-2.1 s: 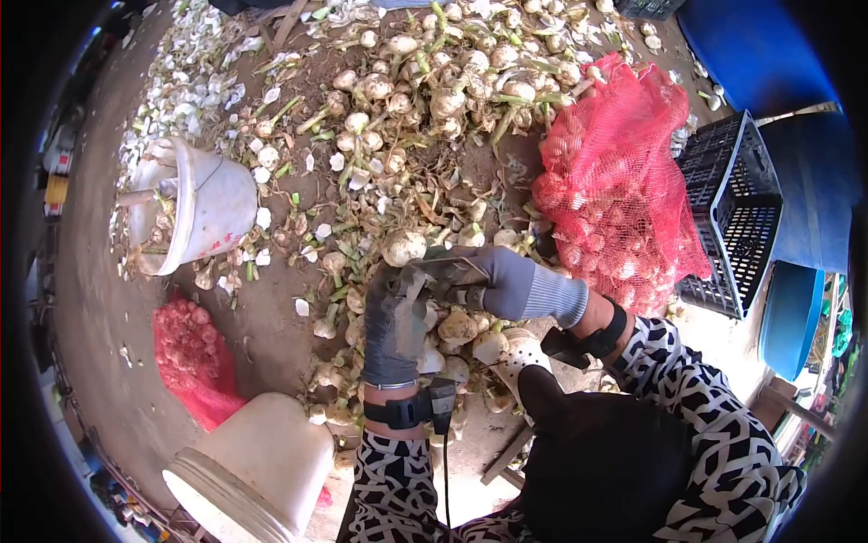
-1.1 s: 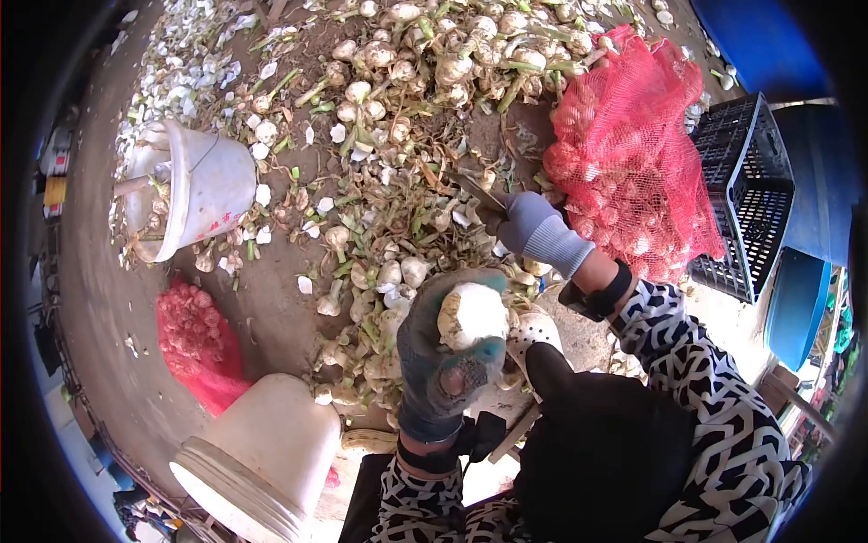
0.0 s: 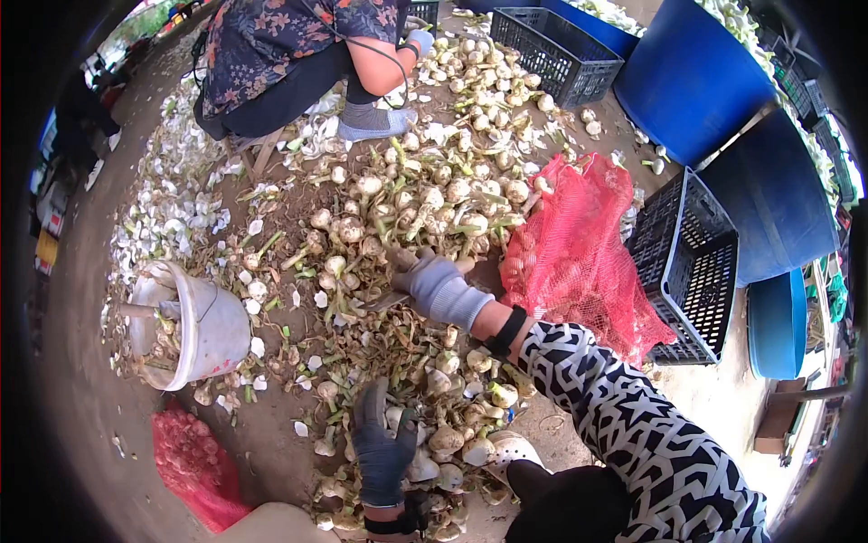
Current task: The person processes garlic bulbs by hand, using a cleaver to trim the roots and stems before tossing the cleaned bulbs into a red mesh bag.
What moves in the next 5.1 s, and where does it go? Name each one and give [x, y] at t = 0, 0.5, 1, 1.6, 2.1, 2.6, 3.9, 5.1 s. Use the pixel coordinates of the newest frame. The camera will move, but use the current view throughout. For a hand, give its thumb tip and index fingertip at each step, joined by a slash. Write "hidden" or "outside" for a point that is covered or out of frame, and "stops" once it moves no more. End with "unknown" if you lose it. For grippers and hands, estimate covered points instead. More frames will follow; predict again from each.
metal cleaver: [389, 299] [438, 414] [412, 394] [447, 391] [385, 339] [391, 355] [432, 378] [426, 327]
garlic bulb: hidden [384, 424] [423, 457] [412, 434] [412, 445] hidden hidden hidden
left hand: [407, 418]/[380, 385] [420, 427]/[381, 400] [475, 478]/[439, 439] [438, 443]/[400, 412] [428, 447]/[417, 432] [386, 408]/[355, 382] [438, 450]/[391, 414] [427, 447]/[412, 424]
right hand: [410, 303]/[403, 294] [446, 416]/[427, 405] [452, 387]/[451, 381] [443, 426]/[440, 427] [408, 346]/[404, 338] [397, 387]/[387, 383] [448, 419]/[424, 415] [439, 344]/[436, 334]

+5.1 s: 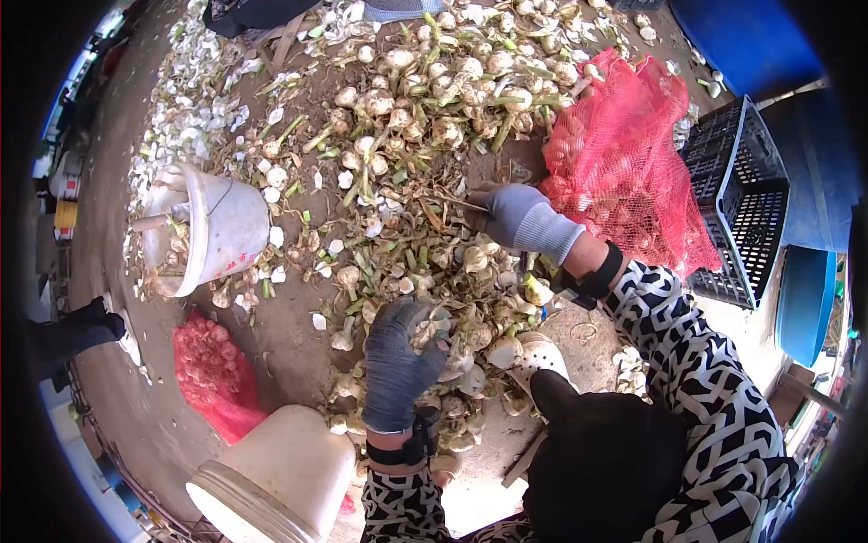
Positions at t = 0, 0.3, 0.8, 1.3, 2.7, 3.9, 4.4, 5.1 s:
metal cleaver: [458, 202] [416, 156] [459, 289] [437, 342] [345, 208] [421, 266] [455, 257] [376, 168]
garlic bulb: [429, 334] [419, 307] hidden hidden hidden hidden hidden hidden
garlic bulb: hidden hidden [402, 299] [409, 324] [435, 302] hidden hidden hidden
garlic bulb: [351, 159] [351, 159] [351, 159] [351, 159] hidden [438, 337] [417, 347] hidden
left hand: [450, 342]/[434, 312] [432, 308]/[416, 281] [408, 324]/[399, 287] [448, 355]/[390, 299] [441, 321]/[432, 303] [441, 364]/[414, 317] [430, 351]/[420, 317] [394, 313]/[393, 285]
right hand: [472, 222]/[469, 211] [450, 168]/[440, 149] [462, 296]/[435, 285] [467, 318]/[458, 300] [374, 199]/[363, 191] [451, 273]/[449, 260] [449, 296]/[440, 291] [391, 178]/[391, 169]

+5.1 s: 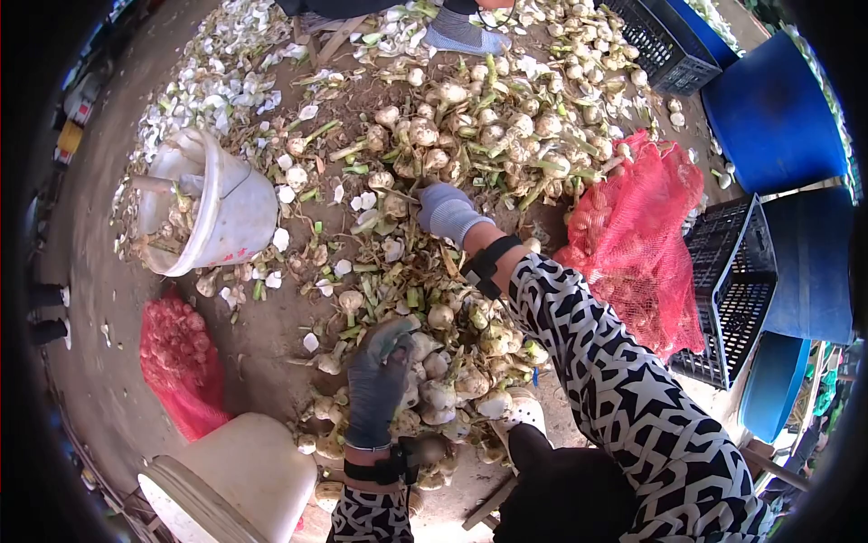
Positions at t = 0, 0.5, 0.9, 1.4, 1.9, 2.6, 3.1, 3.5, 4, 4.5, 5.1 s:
metal cleaver: [404, 198] [446, 350] [439, 307] [486, 309] [509, 251] [395, 239] [443, 306] [438, 396] [447, 402] [496, 309] [460, 288]
garlic bulb: hidden [401, 347] [446, 390] [434, 380] [437, 365] hidden hidden hidden hidden hidden hidden
garlic bulb: [395, 206] [395, 206] [395, 206] [395, 206] [395, 206] [401, 299] [410, 374] [405, 364] [415, 370] [448, 374] [449, 386]
left hand: [404, 353]/[409, 325] [417, 357]/[402, 324] [474, 411]/[442, 365] [450, 398]/[439, 356] [424, 379]/[441, 349] [407, 314]/[375, 267] [446, 391]/[411, 357] [454, 393]/[405, 354] [470, 400]/[424, 360] [484, 392]/[440, 350] [475, 398]/[461, 366]
right hand: [419, 213]/[418, 202] [457, 342]/[436, 328] [471, 318]/[468, 305] [470, 348]/[465, 352] [511, 271]/[509, 260] [410, 276]/[401, 270] [445, 357]/[427, 351] [476, 385]/[458, 360] [483, 387]/[471, 364] [478, 360]/[479, 360] [471, 307]/[462, 297]

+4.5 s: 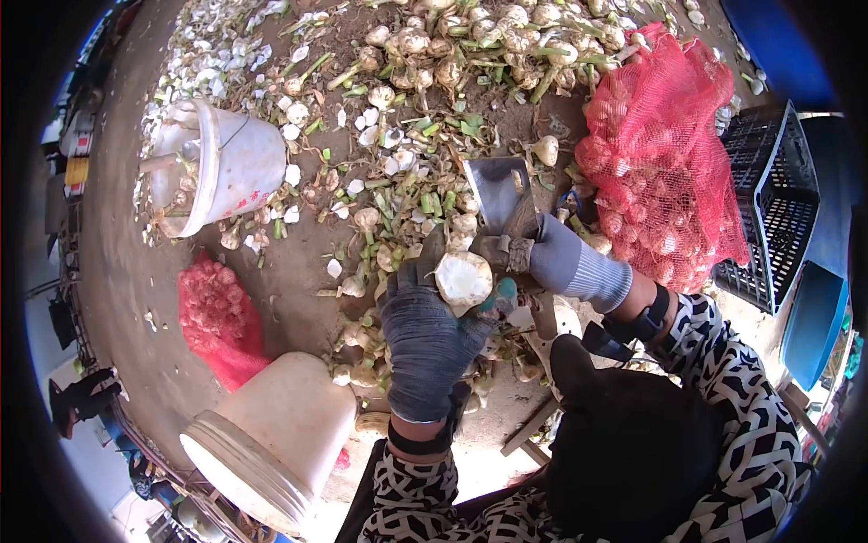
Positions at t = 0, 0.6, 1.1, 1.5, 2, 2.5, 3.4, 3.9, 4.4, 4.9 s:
metal cleaver: [500, 195] [470, 186] [352, 134] [422, 257] [431, 310] [476, 206] [389, 105] [217, 63] [372, 72] [436, 118]
garlic bulb: [381, 96] [381, 96] [385, 183] [393, 268] [415, 280] [447, 274] hidden hidden hidden hidden
garlic bulb: hidden hidden hidden hidden hidden hidden hidden [197, 119] [165, 50] hidden
garlic bulb: hidden hidden hidden hidden hidden hidden hidden hidden [399, 41] [398, 108]
left hand: [491, 291]/[441, 246] [481, 298]/[464, 261] [346, 249]/[337, 229] [372, 300]/[358, 266] [420, 311]/[396, 273] [456, 308]/[417, 262] [435, 258]/[424, 228] [430, 252]/[419, 227] [385, 265]/[382, 243] [331, 238]/[367, 214]
right hand: [484, 254]/[489, 257] [484, 204]/[475, 195] [356, 143]/[361, 138] [418, 276]/[401, 260] [457, 280]/[440, 256] [465, 260]/[466, 268] [414, 111]/[415, 103] [230, 115]/[235, 122] [387, 76]/[390, 67] [424, 170]/[417, 158]

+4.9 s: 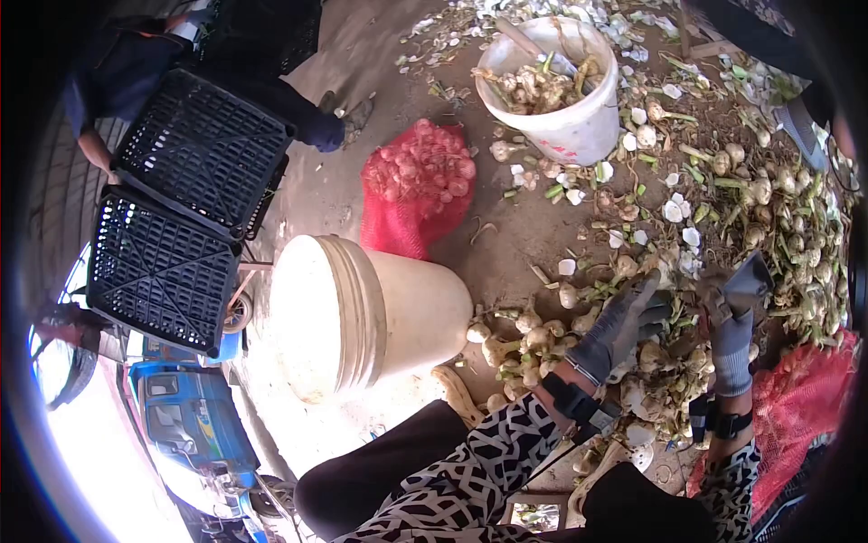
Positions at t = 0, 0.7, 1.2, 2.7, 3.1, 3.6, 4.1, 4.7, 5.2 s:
metal cleaver: [746, 282] [687, 429] [684, 457] [719, 441] [715, 357] [704, 242] [672, 402] [655, 402] [721, 389]
garlic bulb: [743, 255] [663, 399] [661, 427] [670, 466] [647, 423] hidden hidden hidden hidden
garlic bulb: hidden hidden hidden [774, 262] [774, 262] [728, 219] [692, 402] [692, 407] [688, 431]
left hand: [646, 282]/[658, 283] [656, 414]/[669, 368] [661, 462]/[676, 396] [682, 475]/[688, 444] [649, 441]/[658, 423] [635, 314]/[645, 318] [676, 419]/[684, 342] [678, 420]/[670, 377] [671, 433]/[674, 392]
right hand: [710, 300]/[713, 288] [684, 431]/[688, 415] [680, 457]/[688, 444] [700, 459]/[703, 442] [710, 370]/[712, 357] [700, 256]/[703, 246] [692, 406]/[698, 385] [682, 397]/[687, 385] [696, 412]/[688, 416]

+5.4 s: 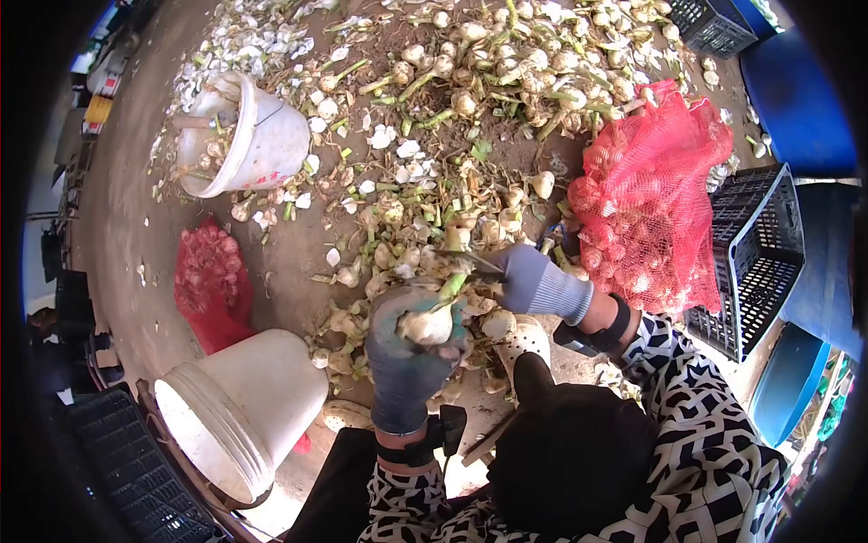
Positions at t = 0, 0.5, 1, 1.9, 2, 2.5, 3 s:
metal cleaver: [472, 259] hidden hidden [502, 419] [506, 287] [566, 373] [601, 334]
garlic bulb: [427, 324] [368, 295] hidden hidden hidden hidden hidden
garlic bulb: hidden hidden hidden [463, 481] [501, 498] [483, 467] [459, 358]
left hand: [450, 330]/[418, 297] [392, 304]/[366, 273] [391, 310]/[394, 281] [534, 508]/[441, 437] [556, 522]/[468, 457] [517, 482]/[482, 430] [466, 363]/[458, 333]
right hand: [488, 283]/[480, 276] [437, 125]/[443, 115] [451, 381]/[437, 386] [549, 400]/[526, 377] [554, 301]/[547, 279] [540, 428]/[542, 404] [603, 354]/[600, 344]

